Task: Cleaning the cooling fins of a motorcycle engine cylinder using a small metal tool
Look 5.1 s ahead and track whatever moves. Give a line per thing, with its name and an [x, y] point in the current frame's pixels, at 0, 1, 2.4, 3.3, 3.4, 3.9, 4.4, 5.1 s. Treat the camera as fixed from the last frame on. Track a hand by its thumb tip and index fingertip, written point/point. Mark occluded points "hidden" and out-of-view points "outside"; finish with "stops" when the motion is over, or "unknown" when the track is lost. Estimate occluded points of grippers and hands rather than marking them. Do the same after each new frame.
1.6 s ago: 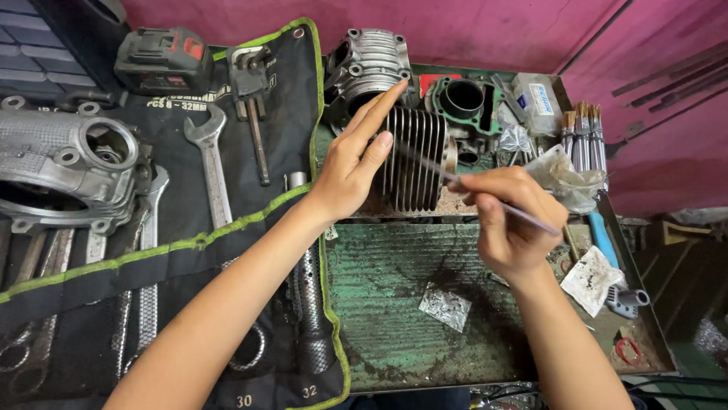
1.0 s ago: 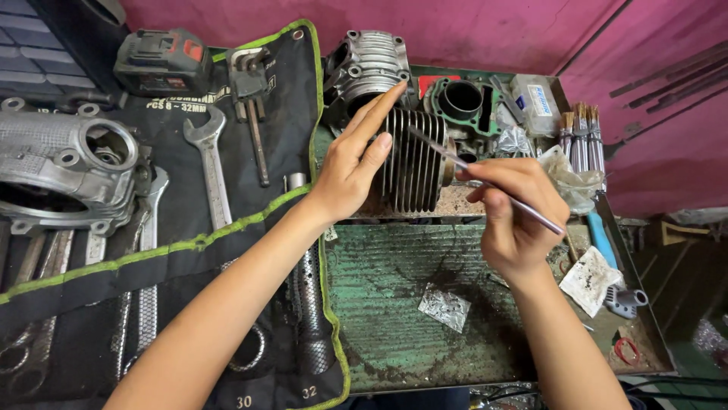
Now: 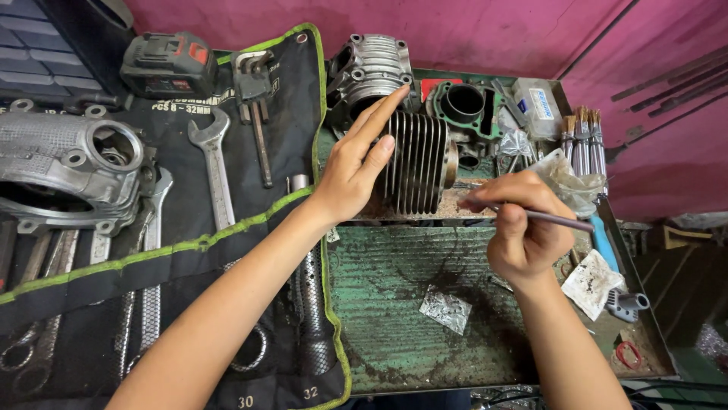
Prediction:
thin purple-handled brush: [518, 211] [507, 194] [506, 211] [499, 202] [496, 209] [514, 202] [495, 184] [496, 204]
right hand: [515, 206]/[482, 198] [503, 188]/[479, 178] [502, 201]/[469, 198] [501, 193]/[467, 183] [502, 199]/[471, 197] [515, 193]/[486, 185] [496, 186]/[478, 170] [478, 195]/[459, 188]

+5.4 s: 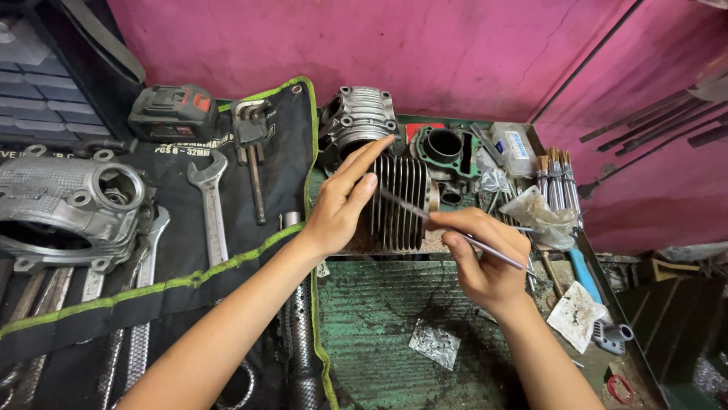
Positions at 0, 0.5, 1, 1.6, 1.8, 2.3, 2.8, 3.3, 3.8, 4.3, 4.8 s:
thin purple-handled brush: [452, 229] [440, 238] [449, 249] [464, 245] [458, 242] [454, 245] [457, 248] [474, 257] [478, 256] [471, 248] [469, 251]
left hand: [374, 175]/[391, 139] [375, 174]/[391, 140] [378, 176]/[386, 143] [380, 176]/[386, 153] [376, 177]/[382, 157] [382, 182]/[387, 166] stops
right hand: [444, 231]/[431, 217] [432, 245]/[422, 228] [435, 248]/[424, 238] [457, 245]/[441, 230] [450, 244]/[437, 226] [443, 246]/[433, 231] [447, 247]/[431, 237] [468, 250]/[445, 246] [470, 253]/[449, 243] [470, 252]/[447, 233] [460, 248]/[440, 241]

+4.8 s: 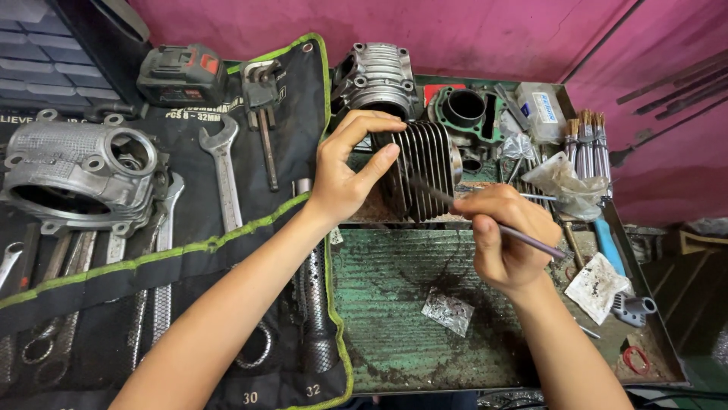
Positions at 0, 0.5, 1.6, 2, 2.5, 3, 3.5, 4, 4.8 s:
thin purple-handled brush: [487, 220] [496, 230] [474, 211] [476, 210] [487, 219] [498, 222] [479, 210] [492, 225] [507, 229]
right hand: [478, 216]/[456, 210] [488, 222]/[462, 224] [467, 213]/[448, 200] [467, 216]/[451, 198] [477, 216]/[457, 210] [487, 217]/[466, 207] [469, 215]/[458, 195] [482, 221]/[457, 215] [498, 220]/[468, 220]

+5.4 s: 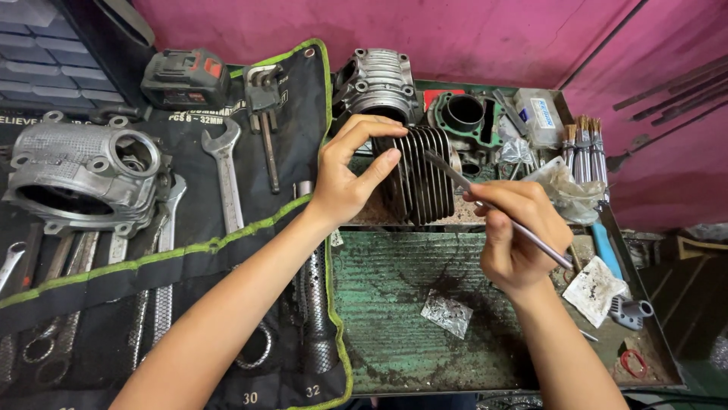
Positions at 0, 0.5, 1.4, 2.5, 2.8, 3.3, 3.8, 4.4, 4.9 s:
thin purple-handled brush: [498, 211] [510, 223] [491, 226] [489, 228] [485, 227] [490, 235] [491, 235] [493, 226] [487, 220]
right hand: [494, 212]/[472, 194] [499, 215]/[471, 216] [490, 225]/[461, 214] [486, 230]/[461, 213] [486, 223]/[458, 220] [485, 230]/[456, 225] [485, 231]/[458, 227] [489, 225]/[465, 213] [484, 219]/[465, 205]

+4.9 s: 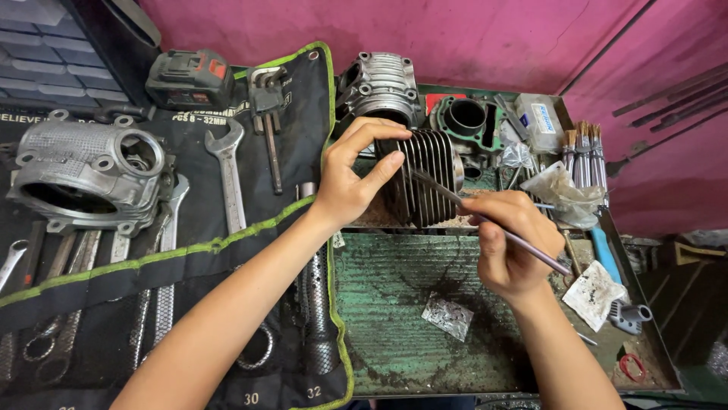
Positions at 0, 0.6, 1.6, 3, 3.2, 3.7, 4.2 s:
left hand: [402, 153]/[407, 137] [402, 153]/[408, 136] [402, 153]/[408, 136] [409, 169]/[405, 132] [411, 169]/[405, 136] [408, 164]/[404, 135] [406, 160]/[403, 131]
right hand: [487, 223]/[468, 208] [482, 223]/[458, 218] [470, 218]/[466, 208] [492, 220]/[477, 202] [488, 218]/[472, 209] [484, 223]/[469, 212] [489, 216]/[473, 195]

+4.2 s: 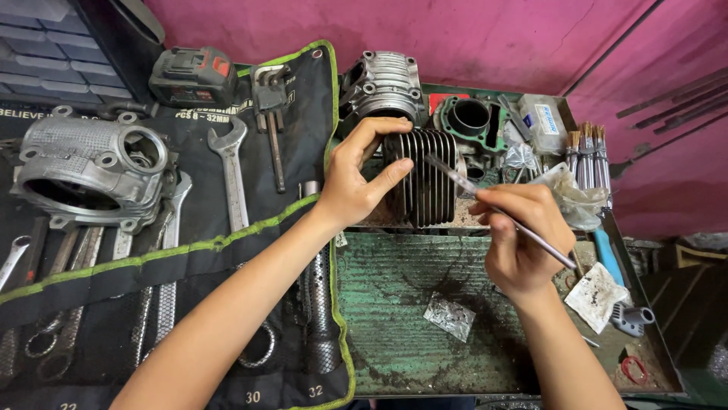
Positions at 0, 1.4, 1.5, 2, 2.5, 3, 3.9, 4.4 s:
thin purple-handled brush: [500, 212] [507, 223] [508, 219] [508, 214] [503, 219] [512, 230] [510, 214] [516, 222]
right hand: [494, 217]/[478, 195] [505, 221]/[478, 211] [507, 219]/[480, 201] [503, 216]/[482, 196] [499, 215]/[476, 206] [504, 225]/[480, 218] [505, 212]/[485, 192] [504, 212]/[481, 209]

